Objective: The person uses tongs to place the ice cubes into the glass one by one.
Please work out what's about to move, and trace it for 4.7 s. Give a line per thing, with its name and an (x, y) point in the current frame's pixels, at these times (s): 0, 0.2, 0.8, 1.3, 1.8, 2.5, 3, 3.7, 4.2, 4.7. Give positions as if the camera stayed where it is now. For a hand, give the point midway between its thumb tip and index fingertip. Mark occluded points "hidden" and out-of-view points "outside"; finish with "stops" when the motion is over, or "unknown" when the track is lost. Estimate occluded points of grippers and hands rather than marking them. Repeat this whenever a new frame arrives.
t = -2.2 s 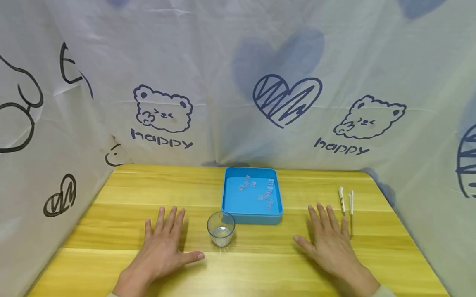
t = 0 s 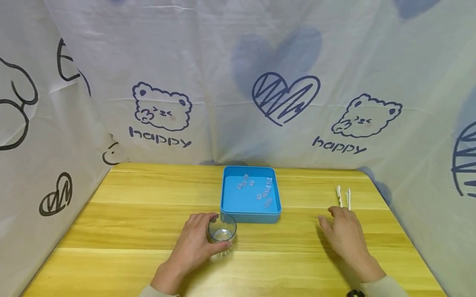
white-tipped tongs: (344, 201) (344, 201) (344, 204) (345, 202) (345, 202) (343, 201) (344, 199) (329, 189) (314, 186) (297, 188)
right hand: (319, 211) (331, 211) (339, 215) (339, 215) (340, 217) (342, 214) (344, 210) (333, 202) (318, 198) (304, 199)

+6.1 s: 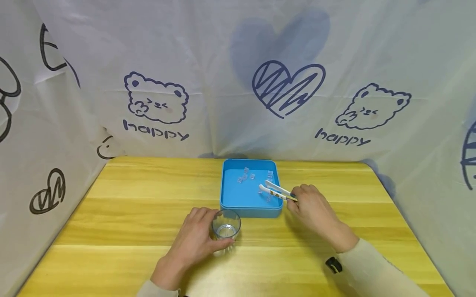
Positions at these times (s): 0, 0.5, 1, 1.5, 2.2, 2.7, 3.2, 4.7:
white-tipped tongs: (278, 192) (276, 192) (273, 193) (270, 194) (269, 195) (270, 194) (272, 194) (247, 226)
clear ice cube: hidden hidden hidden hidden (257, 192) (258, 190) (257, 187) (225, 218)
right hand: (288, 197) (286, 198) (283, 198) (280, 200) (280, 201) (281, 202) (282, 202) (260, 230)

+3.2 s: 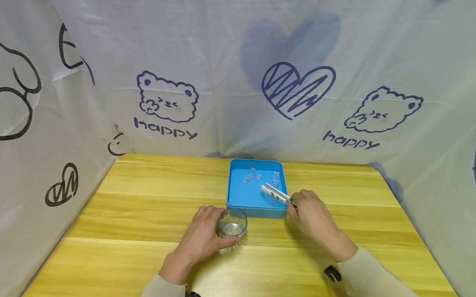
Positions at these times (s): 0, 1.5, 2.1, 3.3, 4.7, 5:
white-tipped tongs: (278, 195) (254, 225) (254, 226) (254, 226) (254, 225) (266, 208)
clear ice cube: (264, 187) (232, 217) (232, 218) hidden hidden hidden
right hand: (289, 203) (267, 230) (267, 231) (267, 231) (267, 229) (278, 215)

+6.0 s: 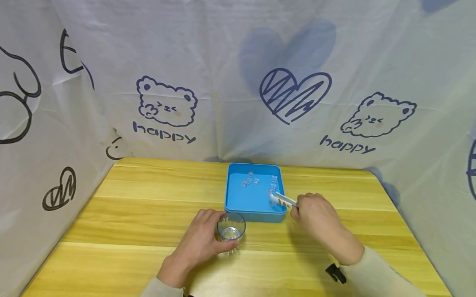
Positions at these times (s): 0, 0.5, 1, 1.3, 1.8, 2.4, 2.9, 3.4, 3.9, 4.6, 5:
white-tipped tongs: (283, 200) (280, 205) (277, 205) (275, 204) (274, 204) (273, 203) (274, 203) (274, 202) (274, 202) (276, 201) (272, 203)
clear ice cube: hidden hidden hidden hidden hidden hidden hidden (263, 196) (261, 194) (260, 192) (253, 192)
right hand: (296, 208) (291, 211) (288, 212) (287, 211) (287, 212) (283, 210) (283, 210) (284, 211) (284, 211) (285, 210) (281, 212)

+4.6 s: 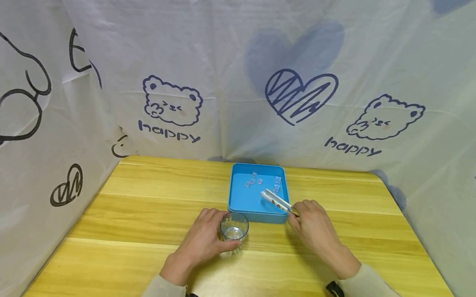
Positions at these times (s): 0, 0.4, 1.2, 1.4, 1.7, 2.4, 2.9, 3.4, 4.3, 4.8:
white-tipped tongs: (280, 202) (275, 205) (258, 226) (257, 227) (257, 227) (257, 228) (257, 224) (273, 203) (284, 198) (280, 196)
clear ice cube: (264, 193) (257, 193) (237, 216) (235, 218) (235, 218) hidden hidden hidden hidden hidden
right hand: (288, 211) (285, 213) (271, 233) (270, 234) (269, 234) (269, 234) (269, 228) (284, 212) (293, 209) (289, 206)

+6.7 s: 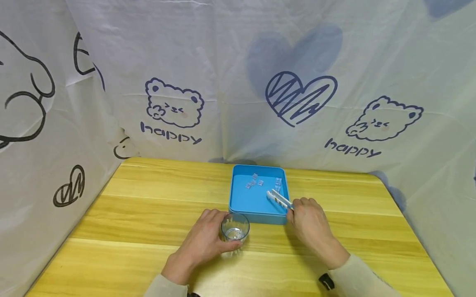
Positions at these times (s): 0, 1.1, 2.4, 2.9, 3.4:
white-tipped tongs: (280, 200) (272, 204) (256, 226) stops
clear ice cube: (270, 193) (256, 193) (235, 216) stops
right hand: (289, 209) (281, 213) (267, 232) stops

